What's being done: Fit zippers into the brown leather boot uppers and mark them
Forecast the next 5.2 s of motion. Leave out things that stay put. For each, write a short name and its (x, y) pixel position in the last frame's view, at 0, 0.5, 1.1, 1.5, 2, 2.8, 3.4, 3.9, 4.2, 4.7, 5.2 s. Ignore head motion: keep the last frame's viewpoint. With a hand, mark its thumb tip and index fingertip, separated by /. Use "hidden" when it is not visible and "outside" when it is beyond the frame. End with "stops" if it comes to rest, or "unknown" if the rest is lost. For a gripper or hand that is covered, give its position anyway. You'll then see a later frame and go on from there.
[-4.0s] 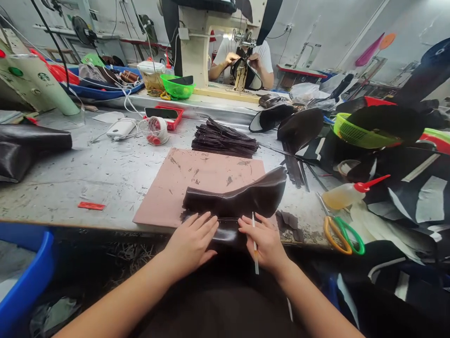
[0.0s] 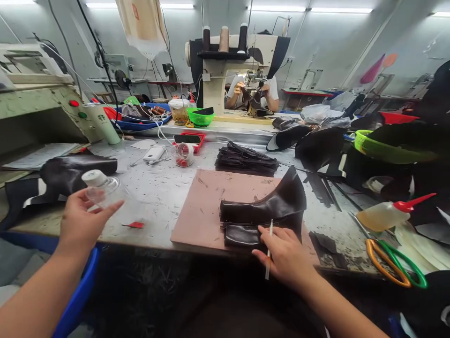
brown leather boot upper: (266, 214) (262, 205) (260, 201) (262, 200) (263, 200) (260, 196) (252, 193) stops
white marking pen: (269, 250) (254, 247) (291, 237) (294, 238) (285, 239) (273, 212) (272, 219) stops
clear plastic bottle: (109, 194) (165, 191) (165, 191) (165, 191) (165, 191) (165, 191) hidden hidden hidden hidden hidden
left hand: (120, 198)/(100, 190) (197, 209)/(187, 186) (241, 237)/(245, 232) (240, 234)/(245, 230) (242, 237)/(246, 230) (242, 223)/(248, 224) stops
right hand: (254, 244)/(256, 233) (242, 251)/(246, 237) (270, 235)/(273, 227) (274, 231)/(277, 227) (272, 233)/(273, 225) (265, 208)/(260, 216) (258, 217)/(254, 220) stops

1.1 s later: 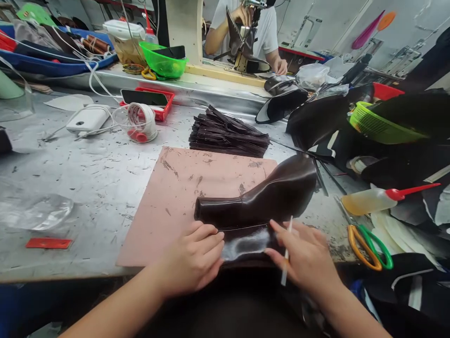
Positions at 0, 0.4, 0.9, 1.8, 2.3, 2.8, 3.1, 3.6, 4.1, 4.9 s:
brown leather boot upper: (253, 211) (256, 209) (257, 209) (254, 205) (240, 198) stops
white marking pen: (287, 252) (291, 251) (280, 254) (269, 222) (266, 231) (263, 232) (263, 232) (265, 234) (264, 234) (272, 236)
left hand: (221, 255)/(228, 245) (221, 251)/(228, 243) (223, 256)/(229, 242) (223, 233)/(230, 230) stops
right hand: (261, 250)/(262, 231) (266, 244)/(267, 231) (264, 247)/(262, 229) (258, 217)/(249, 226) (246, 226)/(240, 229) (243, 225)/(239, 229) (244, 225)/(239, 230) (246, 227)/(240, 233) (244, 227)/(239, 233) (251, 228)/(245, 229)

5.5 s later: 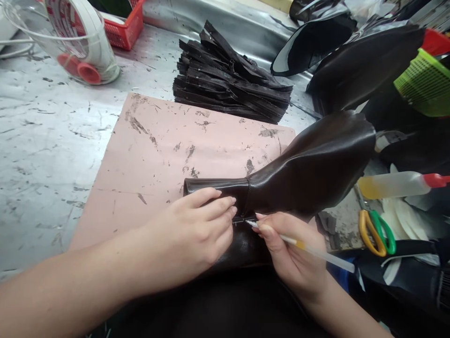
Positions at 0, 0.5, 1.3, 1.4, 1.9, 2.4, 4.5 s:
white marking pen: (300, 245) (303, 244) (315, 238) (315, 239) (330, 234) (325, 233) hidden
left hand: (224, 235)/(234, 226) (225, 236)/(234, 226) (227, 234)/(236, 228) (227, 233)/(236, 225) (226, 233)/(238, 226) (227, 231)/(238, 225) (194, 200)/(193, 193)
right hand: (263, 228)/(256, 233) (263, 229)/(256, 236) (276, 226)/(269, 229) (275, 227)/(269, 230) (290, 220)/(282, 225) (285, 222)/(278, 224) (349, 186)/(348, 198)

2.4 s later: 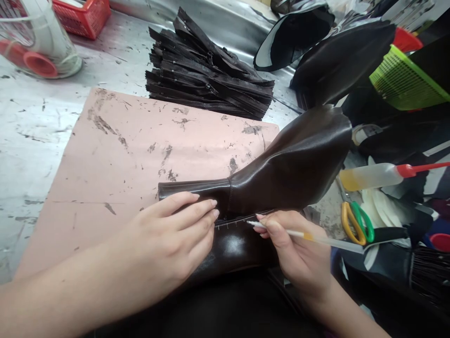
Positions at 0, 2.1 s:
left hand: (204, 242)/(220, 231) (165, 210)/(163, 203)
right hand: (267, 225)/(260, 228) (330, 183)/(329, 195)

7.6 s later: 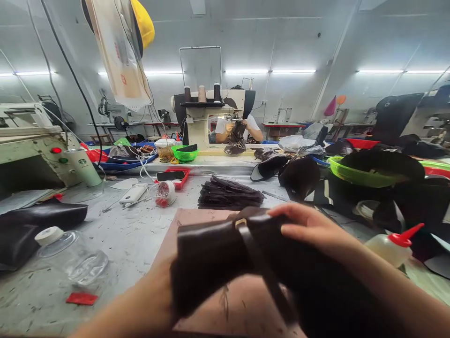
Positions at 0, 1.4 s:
right hand: (278, 227)/(267, 212) (222, 248)/(211, 247)

